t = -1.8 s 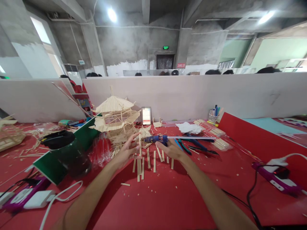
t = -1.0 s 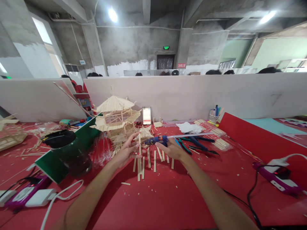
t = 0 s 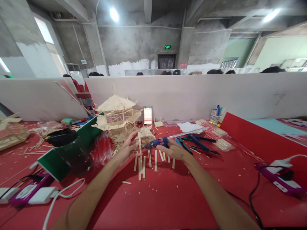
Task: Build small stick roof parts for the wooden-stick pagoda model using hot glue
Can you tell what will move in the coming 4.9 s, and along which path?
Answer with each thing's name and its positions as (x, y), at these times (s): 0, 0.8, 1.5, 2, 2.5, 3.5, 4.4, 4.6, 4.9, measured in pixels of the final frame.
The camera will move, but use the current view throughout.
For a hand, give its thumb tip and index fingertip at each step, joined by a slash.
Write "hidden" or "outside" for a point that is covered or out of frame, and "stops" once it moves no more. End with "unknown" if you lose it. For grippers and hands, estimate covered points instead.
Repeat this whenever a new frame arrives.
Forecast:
blue hot glue gun: (159, 142) (160, 137) (161, 133) (176, 125) (183, 129) (185, 136) stops
narrow wooden stick strip: (156, 160) (156, 160) (156, 160) (156, 160) (156, 160) (156, 160) (156, 152) (156, 152) (156, 148)
left hand: (141, 142)/(139, 131) (142, 145)/(140, 132) (143, 147)/(143, 134) (143, 146)/(143, 133) (143, 144)/(142, 132) (142, 144)/(141, 131) (142, 144)/(141, 132) (142, 145)/(142, 132) (145, 148)/(144, 133)
right hand: (157, 146)/(159, 149) (159, 140)/(162, 145) (159, 137)/(166, 145) (173, 133)/(174, 135) (184, 135)/(188, 135) (152, 162)/(157, 151) (155, 148)/(150, 145) (154, 147)/(152, 145) (155, 141)/(157, 142)

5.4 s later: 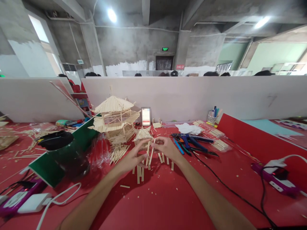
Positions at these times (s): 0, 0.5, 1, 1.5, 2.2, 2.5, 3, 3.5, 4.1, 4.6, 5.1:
narrow wooden stick strip: (148, 153) (149, 153) (149, 152) (151, 149) (151, 148) (151, 148) (152, 146) (151, 145) (153, 143) (153, 142) (151, 145)
narrow wooden stick strip: (152, 152) (151, 153) (150, 152) (153, 148) (153, 148) (153, 147) (153, 146) (153, 145) (154, 143) (154, 142) (152, 145)
left hand: (150, 154)/(150, 138) (151, 154)/(151, 139) (151, 154)/(152, 139) (151, 159)/(153, 141) (149, 159)/(153, 144) (149, 159)/(153, 144) (150, 153)/(153, 149) (152, 153)/(150, 154) (153, 155)/(152, 156) (151, 152)/(152, 154) (149, 149)/(147, 155)
right hand: (150, 145)/(152, 143) (149, 146)/(150, 143) (148, 146)/(150, 143) (152, 142)/(154, 141) (154, 139)/(156, 139) (153, 140)/(155, 139) (153, 141)/(155, 139) (152, 141)/(152, 141) (155, 138)/(156, 138) (156, 138)/(154, 136) (152, 143)/(150, 139)

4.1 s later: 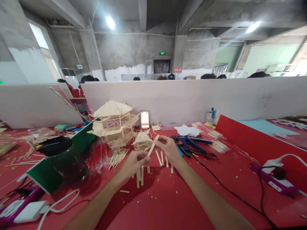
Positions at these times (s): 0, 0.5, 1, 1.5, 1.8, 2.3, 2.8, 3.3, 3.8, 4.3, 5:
narrow wooden stick strip: (152, 146) (152, 146) (150, 148) (152, 149) (153, 148) (154, 155) (156, 162) (159, 156) (157, 167) (153, 168) (153, 168)
narrow wooden stick strip: (153, 146) (153, 146) (151, 148) (153, 149) (154, 148) (154, 155) (157, 162) (159, 156) (158, 167) (153, 168) (153, 168)
glued wooden stick piece: (148, 168) (148, 168) (148, 168) (148, 168) (148, 168) (148, 168) (148, 168) (148, 168) (154, 147) (155, 148) (155, 150)
left hand: (153, 159)/(151, 160) (151, 155)/(151, 157) (148, 153)/(146, 159) (147, 150)/(144, 159) (146, 150)/(146, 151) (148, 153)/(148, 150) (148, 151)/(146, 158) (145, 154)/(144, 153) (147, 152)/(148, 148) (152, 147)/(154, 147) (155, 149)/(152, 149)
right hand: (154, 141)/(155, 141) (155, 141)/(153, 139) (151, 146)/(149, 142) (154, 141)/(151, 143) (156, 142)/(153, 143) (156, 146)/(153, 149) (157, 154)/(153, 157) (154, 148)/(153, 144) (155, 157)/(150, 149) (152, 144)/(149, 145) (156, 144)/(155, 144)

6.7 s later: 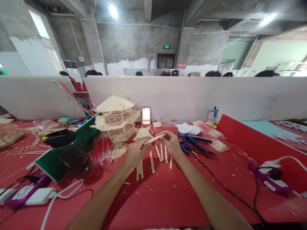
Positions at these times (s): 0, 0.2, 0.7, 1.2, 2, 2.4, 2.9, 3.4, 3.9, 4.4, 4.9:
glued wooden stick piece: (153, 139) (155, 138) (156, 137) (157, 147) (156, 149) (157, 148) (158, 150) (159, 156) (159, 144) (182, 135) (158, 156)
left hand: (150, 143)/(152, 140) (149, 143)/(151, 139) (149, 145)/(151, 142) (152, 145)/(154, 138) (141, 135)/(141, 138) (136, 132)/(135, 132) (150, 143)/(149, 136) (155, 148)/(155, 152) (117, 124)/(116, 128) (118, 134)/(116, 138) (120, 142)/(120, 143)
right hand: (158, 137)/(159, 136) (161, 136)/(162, 135) (161, 135)/(160, 133) (156, 140)/(152, 139) (154, 143)/(147, 136) (156, 141)/(148, 137) (156, 141)/(148, 138) (155, 149)/(146, 137) (154, 145)/(149, 145) (180, 122)/(179, 126) (153, 146)/(154, 145)

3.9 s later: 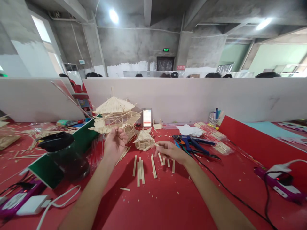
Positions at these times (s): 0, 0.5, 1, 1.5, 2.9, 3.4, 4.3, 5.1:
narrow wooden stick strip: (153, 166) (153, 166) (153, 166) (153, 166) (152, 154) (154, 153) (153, 159) (152, 160)
narrow wooden stick strip: (154, 166) (154, 166) (154, 166) (154, 166) (153, 154) (155, 153) (154, 159) (153, 160)
glued wooden stick piece: (161, 147) (185, 137) (160, 160) (156, 166) stops
left hand: (117, 126)/(116, 130) (118, 137)/(115, 141) (120, 145)/(120, 146) (136, 151)/(134, 156) (152, 149)/(149, 154) (153, 145)/(152, 145) (149, 146)/(150, 150) (149, 148)/(148, 152)
right hand: (156, 148)/(151, 148) (183, 124)/(181, 128) (154, 149)/(155, 148) (153, 154)/(151, 150) (153, 146)/(149, 146) (152, 147)/(154, 147) (149, 150)/(150, 152) (148, 153)/(149, 154)

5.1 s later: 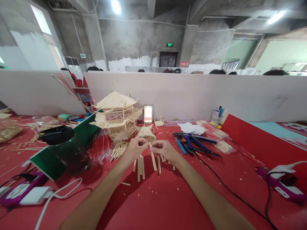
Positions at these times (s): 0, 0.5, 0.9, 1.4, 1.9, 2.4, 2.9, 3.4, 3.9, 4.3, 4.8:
narrow wooden stick strip: (153, 157) (153, 157) (154, 156) (153, 157) (153, 158) (147, 164) stops
narrow wooden stick strip: (153, 157) (154, 157) (155, 156) (153, 157) (154, 158) (147, 164) stops
narrow wooden stick strip: hidden hidden hidden hidden hidden hidden (160, 151) (159, 151) (160, 145) (158, 141) (157, 142)
left hand: (150, 144)/(149, 148) (149, 143)/(149, 147) (149, 140)/(149, 145) (150, 143)/(149, 147) (140, 142)/(140, 146) (129, 147)/(133, 145) (130, 147)/(130, 147) (132, 145)/(128, 148) (132, 147)/(128, 152) (132, 150)/(129, 155) (132, 160)/(128, 164)
right hand: (149, 149)/(150, 150) (150, 148)/(150, 149) (151, 148)/(150, 148) (150, 148)/(150, 148) (150, 147)/(152, 143) (156, 147)/(153, 143) (161, 151)/(162, 152) (163, 153)/(163, 152) (161, 144)/(161, 147) (156, 144)/(159, 141) (154, 144)/(155, 143)

